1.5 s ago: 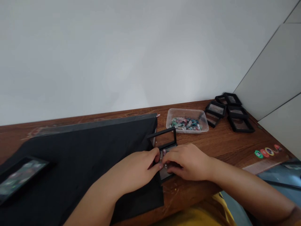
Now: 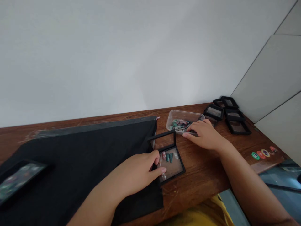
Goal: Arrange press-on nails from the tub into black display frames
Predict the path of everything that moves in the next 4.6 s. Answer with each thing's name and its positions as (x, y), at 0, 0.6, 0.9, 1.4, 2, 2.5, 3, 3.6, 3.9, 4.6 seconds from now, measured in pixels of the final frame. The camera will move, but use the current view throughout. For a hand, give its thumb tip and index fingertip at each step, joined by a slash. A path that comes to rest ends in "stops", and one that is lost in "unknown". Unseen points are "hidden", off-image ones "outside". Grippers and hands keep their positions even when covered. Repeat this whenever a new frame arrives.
teal and silver press-on nail: hidden hidden hidden (190, 123) (190, 121) (189, 120) (188, 120) (165, 168) stops
left hand: (162, 166)/(155, 168) (160, 166)/(153, 167) (160, 166)/(153, 168) (160, 166)/(153, 168) (160, 166)/(154, 167) (161, 167)/(153, 168) (161, 166)/(154, 168) (161, 168)/(155, 167) (159, 181)/(154, 169) (159, 174)/(155, 169)
right hand: (183, 134)/(187, 135) (191, 141)/(187, 140) (190, 142)/(185, 141) (191, 125)/(187, 125) (190, 123)/(190, 120) (192, 120)/(191, 120) (190, 121)/(189, 120) (167, 169)/(165, 169) (167, 171)/(166, 168) (170, 164)/(166, 162)

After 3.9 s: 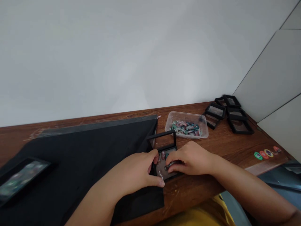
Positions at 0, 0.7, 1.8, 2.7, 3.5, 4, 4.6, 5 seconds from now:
left hand: (160, 180)/(155, 167) (159, 173)/(155, 168) (159, 171)/(154, 168) (160, 169)/(154, 168) (160, 170)/(154, 169) (158, 163)/(155, 167) (161, 165)/(154, 169) (160, 166)/(154, 169)
right hand: (167, 170)/(167, 167) (171, 163)/(167, 161) (174, 145)/(175, 141) (171, 167)/(168, 172) (170, 173)/(166, 172) (169, 176)/(160, 168) (167, 172)/(161, 171) (165, 179)/(162, 179)

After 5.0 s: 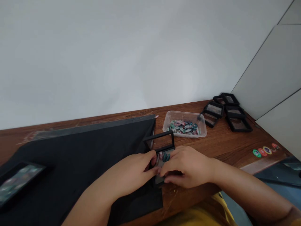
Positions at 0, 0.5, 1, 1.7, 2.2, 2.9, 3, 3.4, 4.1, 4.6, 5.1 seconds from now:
pale pink glitter press-on nail: hidden hidden hidden (186, 124) (182, 126) (167, 160) (168, 161) (169, 160) (170, 162) (170, 160) (168, 158)
left hand: (158, 167)/(153, 169) (161, 168)/(151, 170) (160, 173)/(150, 171) (155, 165)/(148, 168) (152, 173)/(156, 162) (154, 172)/(158, 161) (154, 173)/(157, 161) (153, 174)/(155, 166) (170, 162)/(167, 166) (168, 160)/(167, 165) (165, 159)/(165, 165)
right hand: (164, 179)/(161, 179) (183, 129)/(184, 136) (183, 130)/(181, 129) (186, 126)/(183, 121) (185, 128)/(183, 130) (168, 163)/(165, 160) (169, 164)/(165, 159) (169, 165)/(168, 157) (170, 170)/(172, 148) (172, 164)/(173, 147) (170, 169)/(173, 149)

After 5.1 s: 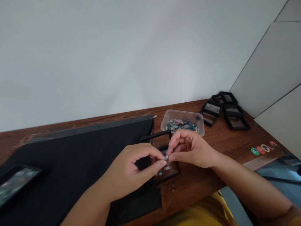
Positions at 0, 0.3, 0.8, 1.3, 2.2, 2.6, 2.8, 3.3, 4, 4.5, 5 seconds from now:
pale pink glitter press-on nail: (166, 158) (166, 158) (167, 161) (167, 155) (162, 170) (165, 169) (164, 167) (164, 169) (167, 167) stops
left hand: (163, 159)/(164, 165) (164, 158)/(165, 164) (165, 157)/(166, 160) (168, 155)/(172, 152) (161, 173)/(164, 168) (162, 172)/(167, 168) (160, 170)/(163, 169) (161, 174)/(152, 174) (162, 169)/(161, 172) (162, 169)/(163, 173) (163, 165)/(170, 166)
right hand: (168, 168)/(172, 148) (169, 166)/(171, 148) (166, 172)/(165, 151) (167, 164)/(167, 147) (169, 168)/(168, 170) (172, 155)/(172, 159) (171, 158)/(166, 162) (169, 161)/(163, 163) (171, 161)/(171, 164) (173, 161)/(170, 165) (174, 156)/(173, 160)

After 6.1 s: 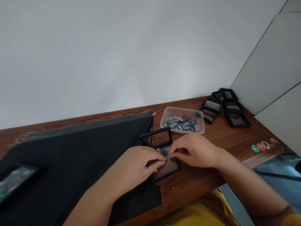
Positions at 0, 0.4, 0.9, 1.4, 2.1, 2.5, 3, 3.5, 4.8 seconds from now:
pink press-on nail: hidden hidden hidden hidden hidden hidden hidden (180, 126) (164, 157)
left hand: (161, 159)/(164, 167) (163, 160)/(168, 167) (162, 165)/(167, 162) (163, 170)/(156, 169) (153, 176)/(146, 169) (155, 174)/(144, 173) (155, 173)/(144, 172) (155, 170)/(144, 172) (154, 166)/(144, 172)
right hand: (173, 155)/(170, 158) (172, 154)/(170, 158) (175, 155)/(172, 160) (171, 165)/(168, 170) (168, 170)/(167, 170) (162, 171)/(168, 168) (176, 131)/(184, 136) (181, 129)/(178, 128) (167, 156)/(161, 162)

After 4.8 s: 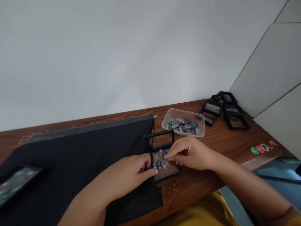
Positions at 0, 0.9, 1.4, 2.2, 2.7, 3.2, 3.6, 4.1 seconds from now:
pink press-on nail: (166, 159) (168, 166) stops
left hand: (155, 168)/(146, 174) (160, 168)/(150, 171) (161, 165)/(151, 170) stops
right hand: (169, 157)/(163, 163) (175, 168)/(168, 170) (175, 167)/(167, 168) (174, 160)/(165, 161) (175, 165)/(169, 162) (178, 171)/(174, 176) stops

